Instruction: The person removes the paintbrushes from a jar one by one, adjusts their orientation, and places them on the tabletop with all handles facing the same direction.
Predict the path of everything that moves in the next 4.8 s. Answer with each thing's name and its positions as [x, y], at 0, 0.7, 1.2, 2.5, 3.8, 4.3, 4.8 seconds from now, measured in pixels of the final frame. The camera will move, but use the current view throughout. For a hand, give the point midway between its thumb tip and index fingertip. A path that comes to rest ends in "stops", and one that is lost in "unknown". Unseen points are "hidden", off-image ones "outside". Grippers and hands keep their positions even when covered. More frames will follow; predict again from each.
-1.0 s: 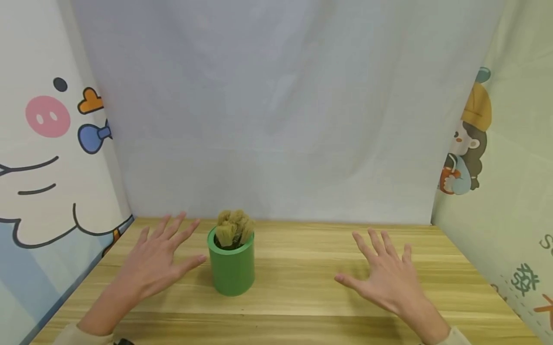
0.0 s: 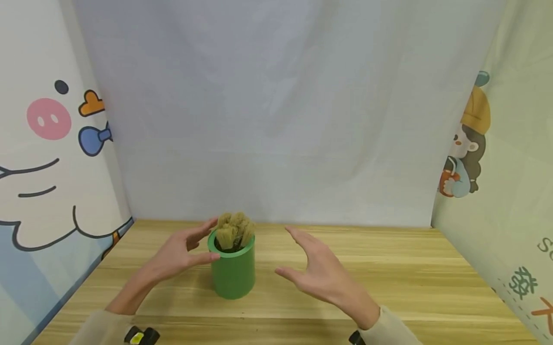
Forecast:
wide yellow-handled paintbrush: hidden hidden [245, 232] [245, 230] [243, 229] [246, 217] [262, 198]
right hand: [277, 242] [246, 228] [241, 227] [243, 219] [242, 214] [249, 194] [267, 173]

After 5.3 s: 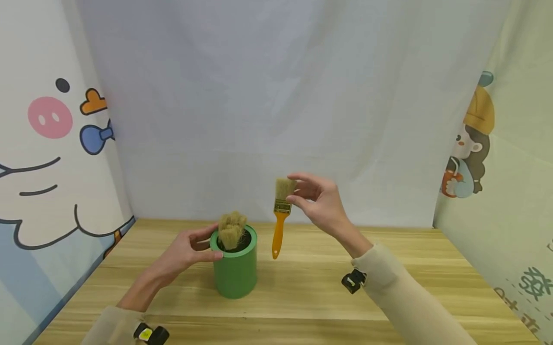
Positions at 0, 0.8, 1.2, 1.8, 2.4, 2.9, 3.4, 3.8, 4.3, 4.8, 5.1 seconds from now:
wide yellow-handled paintbrush: [281, 217] [289, 258] [286, 266] [283, 274] [283, 280] stops
right hand: [283, 188] [289, 222] [286, 232] [282, 240] [282, 247] [282, 247] [282, 245] [285, 238] [275, 239] [259, 238] [245, 235]

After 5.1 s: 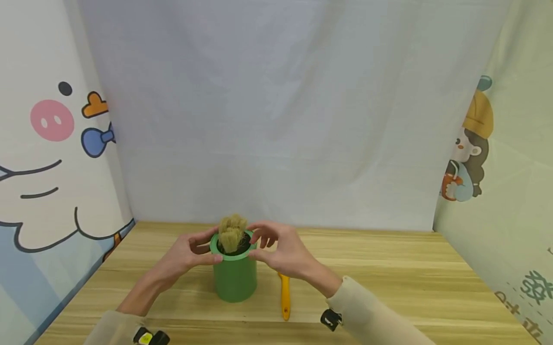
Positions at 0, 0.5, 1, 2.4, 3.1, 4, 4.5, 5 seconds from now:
narrow yellow-handled paintbrush: hidden hidden [232, 238] [237, 240] [242, 234] [257, 209] [277, 214] [302, 239]
right hand: [245, 238] [233, 236] [228, 236] [236, 233] [240, 220] [259, 183] [278, 187] [298, 208]

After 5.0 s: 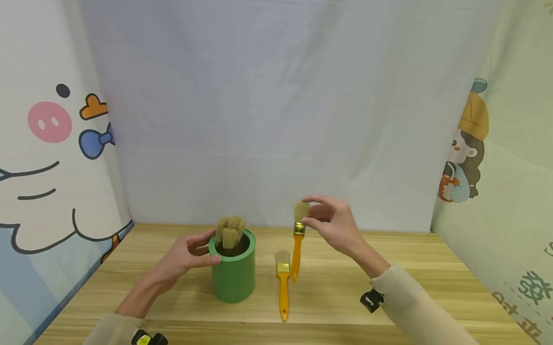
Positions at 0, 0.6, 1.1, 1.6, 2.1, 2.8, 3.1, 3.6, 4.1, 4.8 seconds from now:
narrow yellow-handled paintbrush: [299, 241] [311, 263] [309, 275] [308, 279] [306, 281] stops
right hand: [296, 209] [306, 229] [305, 239] [302, 242] [301, 246] [300, 251] stops

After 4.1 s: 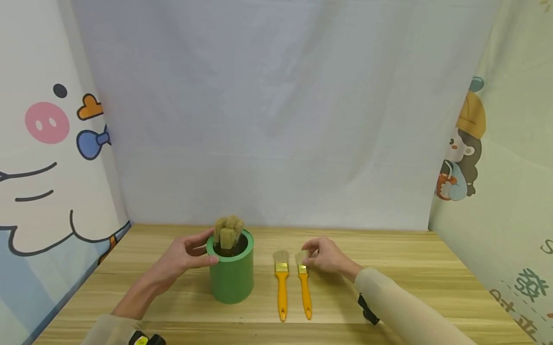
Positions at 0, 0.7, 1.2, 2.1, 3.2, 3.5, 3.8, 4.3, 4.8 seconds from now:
right hand: [297, 252] [298, 251] [299, 250] [298, 241] [238, 239] [231, 238] [225, 236] stops

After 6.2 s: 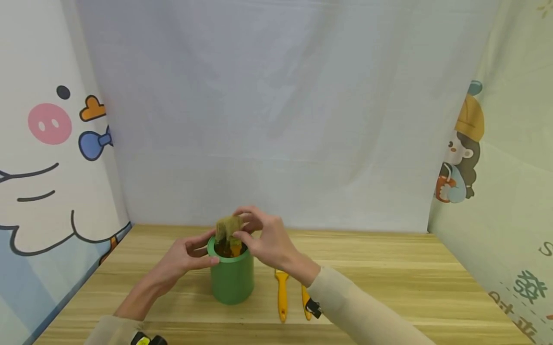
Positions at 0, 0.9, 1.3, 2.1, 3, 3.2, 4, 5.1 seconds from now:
narrow yellow-handled paintbrush: [235, 238] [251, 214] [270, 221] [312, 253] [324, 280] [323, 282] stops
right hand: [233, 222] [251, 189] [269, 194] [308, 223] [318, 244] [316, 248] [315, 253] [315, 254]

